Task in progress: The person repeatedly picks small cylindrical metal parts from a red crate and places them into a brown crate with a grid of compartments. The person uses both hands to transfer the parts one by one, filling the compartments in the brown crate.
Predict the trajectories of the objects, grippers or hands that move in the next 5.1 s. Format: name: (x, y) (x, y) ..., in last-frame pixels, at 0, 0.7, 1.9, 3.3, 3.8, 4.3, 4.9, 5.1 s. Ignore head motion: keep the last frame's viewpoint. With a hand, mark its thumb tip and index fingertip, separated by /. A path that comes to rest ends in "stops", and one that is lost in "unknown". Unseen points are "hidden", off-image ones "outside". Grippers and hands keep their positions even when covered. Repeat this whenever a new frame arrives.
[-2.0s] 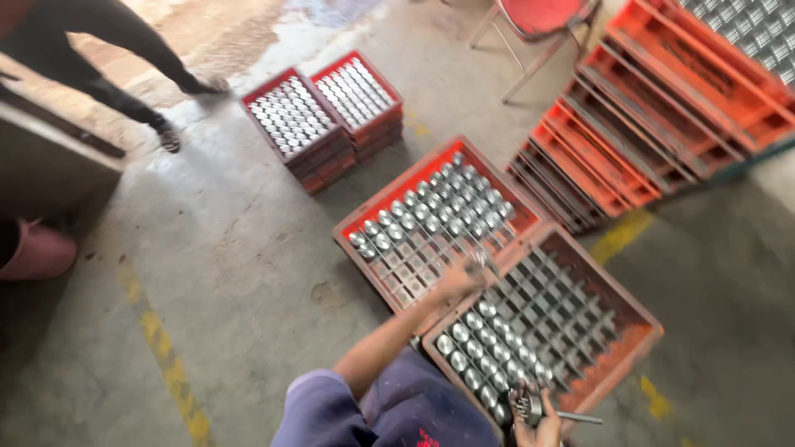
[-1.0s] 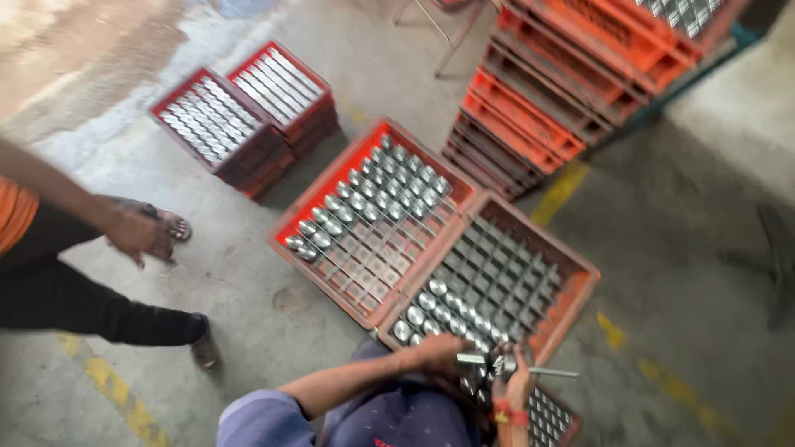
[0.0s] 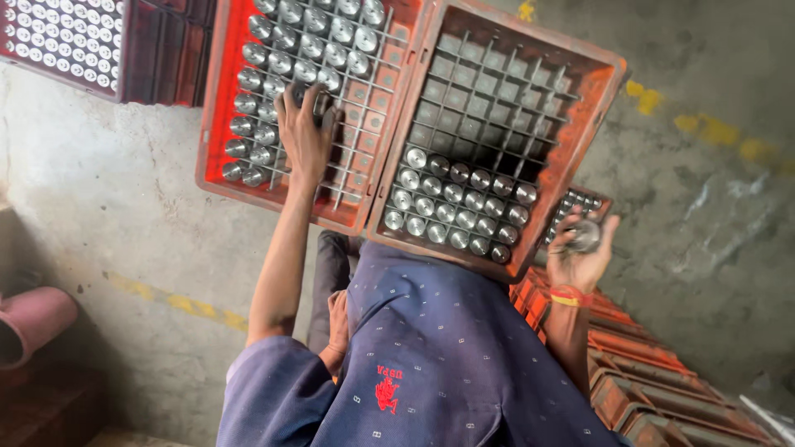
metal gauge with long rod handle: (583, 236) (498, 230) (533, 235) (500, 248) (478, 208) (513, 209) (532, 240) (527, 246)
steel cylinder part: (319, 104) (396, 162) (423, 136) stops
steel cylinder part: hidden (300, 95) (300, 95) (267, 110) (447, 220) (456, 217) (443, 141) (443, 141)
left hand: (334, 109)/(324, 85) (419, 171)/(411, 166) (406, 157)/(424, 133) (288, 112)/(265, 90) (449, 228)/(445, 204) (458, 231)/(451, 199) (340, 93)/(335, 77) (331, 76)/(302, 46)
right hand: (614, 219)/(591, 217) (496, 210)/(508, 198) (538, 213)/(539, 204) (494, 223)/(496, 218) (475, 187)/(477, 180) (510, 186)/(504, 189) (533, 218)/(532, 208) (528, 224)/(527, 216)

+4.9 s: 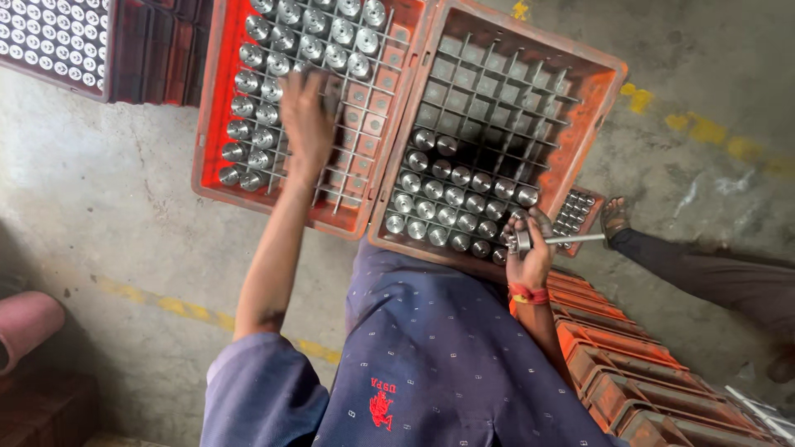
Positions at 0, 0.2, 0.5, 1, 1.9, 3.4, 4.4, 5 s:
metal gauge with long rod handle: (532, 241) (527, 247) (512, 265) (476, 240) (572, 242) (481, 239) (559, 248) (536, 254)
steel cylinder part: (307, 72) (302, 73) (287, 85) (434, 233) (466, 157) stops
steel cylinder part: (359, 65) (359, 65) (359, 65) (359, 65) (359, 65) (422, 242) (491, 163) (491, 161)
left hand: (339, 95)/(334, 79) (330, 78)/(299, 47) (317, 112)/(289, 84) (436, 257)/(432, 236) (446, 159)/(457, 134) (431, 250)/(426, 235) (467, 173)/(490, 153) (361, 61)/(335, 26)
right hand: (532, 219)/(531, 210) (528, 225)/(526, 217) (512, 243)/(511, 235) (474, 215)/(472, 206) (572, 220)/(573, 215) (475, 215)/(473, 205) (567, 228)/(570, 220) (540, 234)/(542, 227)

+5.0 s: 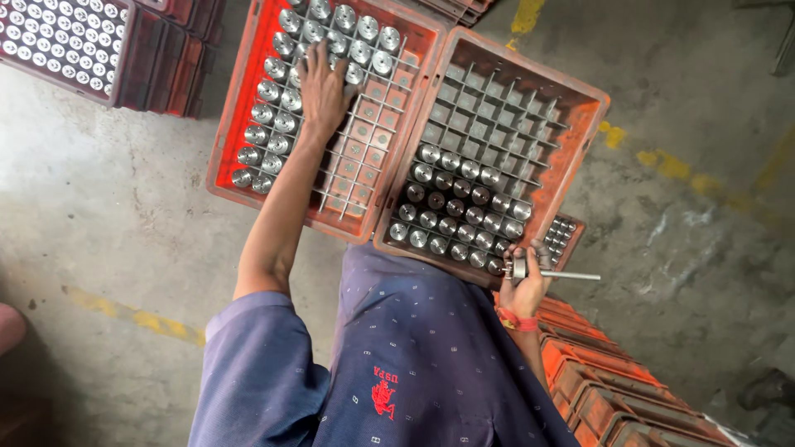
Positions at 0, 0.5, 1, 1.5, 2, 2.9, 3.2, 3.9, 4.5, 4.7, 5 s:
metal gauge with long rod handle: (528, 269) (510, 272) (483, 263) (553, 255) (536, 272) (504, 270) (487, 250) (585, 263) (557, 294) (549, 298) (537, 300)
steel cylinder part: (353, 75) (361, 174) (453, 272) (475, 218) (510, 186) stops
steel cylinder part: hidden hidden hidden hidden hidden (372, 165) (444, 255) (498, 214) (529, 192) stops
left hand: (371, 83)/(350, 50) (393, 181)/(386, 172) (454, 285)/(454, 261) (473, 234)/(472, 200) (431, 166)/(440, 155) (400, 173)/(388, 176) (445, 264)/(439, 249) (475, 227)/(488, 199) (414, 107)/(412, 79) (392, 66)/(378, 28) (392, 70)/(376, 52)
right hand: (531, 250)/(533, 243) (510, 253)/(512, 242) (476, 236)/(475, 228) (556, 234)/(557, 223) (540, 254)/(542, 246) (501, 248)/(503, 238) (484, 227)/(484, 217) (588, 245)/(592, 235) (566, 274)/(569, 265) (556, 277)/(559, 269) (542, 281)/(546, 272)

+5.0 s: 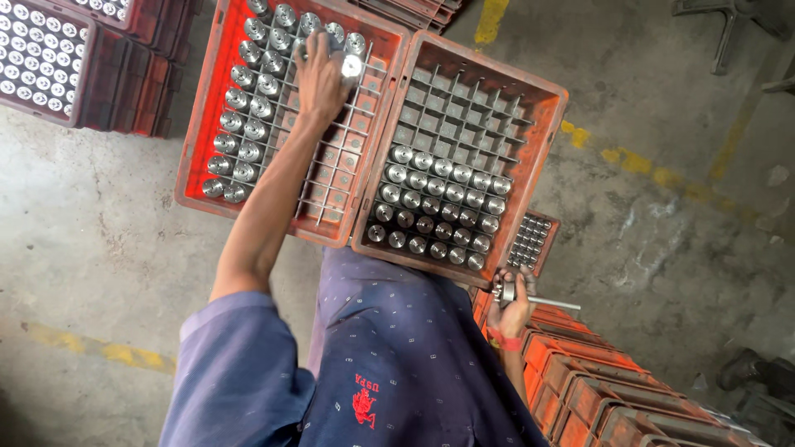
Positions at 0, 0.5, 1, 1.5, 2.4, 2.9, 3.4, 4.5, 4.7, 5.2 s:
metal gauge with long rod handle: (518, 294) (482, 262) (459, 265) (503, 239) (487, 271) (470, 260) (444, 260) (508, 242) (501, 254) (494, 260)
steel cylinder part: (352, 66) (396, 218) (434, 273) (413, 187) (407, 135) stops
steel cylinder part: (355, 43) (355, 43) hidden hidden (354, 49) (388, 199) (419, 269) (409, 122) (412, 113) (412, 113)
left hand: (359, 76)/(343, 59) (408, 226)/(403, 211) (434, 284)/(432, 261) (414, 199)/(404, 174) (361, 59)/(344, 29) (402, 210)/(397, 206) (424, 280)/(415, 263) (387, 132)/(407, 107) (384, 107)/(399, 91) (343, 71)/(314, 51)
right hand: (521, 275)/(524, 266) (482, 242)/(482, 233) (450, 241)/(448, 234) (504, 219)/(502, 214) (492, 249)/(492, 241) (469, 240)/(470, 230) (433, 235)/(427, 228) (515, 222)/(517, 216) (504, 234)/(508, 226) (497, 241)/(499, 233)

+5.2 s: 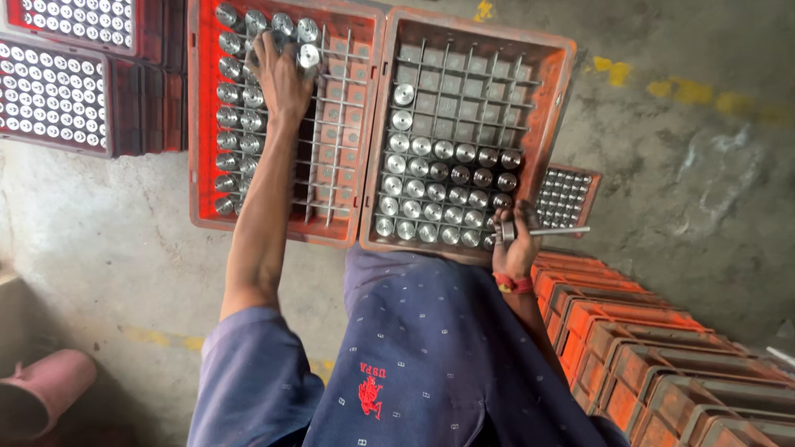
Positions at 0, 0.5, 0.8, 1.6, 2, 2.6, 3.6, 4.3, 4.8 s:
metal gauge with long rod handle: (517, 232) (483, 225) (467, 231) (526, 213) (509, 223) (502, 243) (455, 237) (513, 222) (521, 245)
steel cylinder part: (307, 56) (393, 182) (442, 240) (408, 89) (409, 70) stops
steel cylinder part: (307, 30) (307, 30) (307, 30) (307, 30) (307, 30) (314, 33) (436, 252) (410, 46) (413, 42)
left hand: (331, 59)/(298, 45) (416, 187)/(407, 181) (447, 250)/(442, 228) (405, 104)/(404, 67) (386, 76)/(399, 58) (330, 35)/(303, 13) (445, 262)/(436, 244) (403, 56)/(419, 19) (293, 200)/(287, 182)
right hand: (519, 212)/(520, 203) (479, 204)/(478, 197) (462, 206)/(459, 198) (528, 188)/(528, 183) (506, 200)/(506, 196) (502, 222)/(502, 213) (442, 216)/(438, 211) (511, 201)/(512, 190) (516, 222)/(515, 213)

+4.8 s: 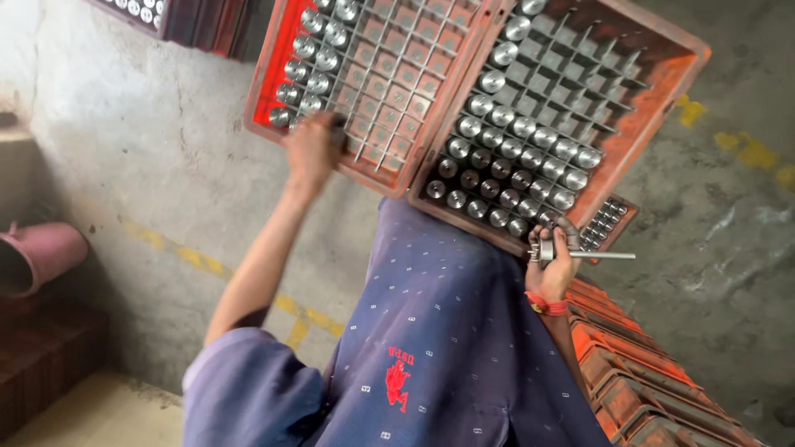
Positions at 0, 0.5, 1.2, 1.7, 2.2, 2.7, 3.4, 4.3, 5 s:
metal gauge with long rod handle: (555, 252) (533, 240) (525, 230) (536, 230) (598, 223) (575, 243) (549, 242) (527, 235) (565, 248)
steel cylinder part: (302, 123) (294, 127) (496, 234) (515, 235) (502, 129) (514, 92) stops
steel cylinder part: (280, 117) (280, 117) (280, 117) (280, 117) (280, 117) (280, 117) (256, 127) (496, 237) (527, 103)
left hand: (342, 137)/(342, 116) (303, 144)/(279, 119) (489, 247)/(489, 223) (502, 250)/(506, 227) (493, 150)/(487, 117) (386, 121)/(393, 106) (259, 140)/(240, 109) (497, 255)/(497, 228) (465, 138)/(473, 126)
right hand: (559, 228)/(560, 218) (534, 216)/(535, 208) (528, 204)/(528, 195) (538, 206)/(535, 200) (606, 203)/(611, 192) (578, 222)/(580, 214) (548, 217)/(551, 208) (532, 213)/(531, 208) (574, 230)/(574, 222)

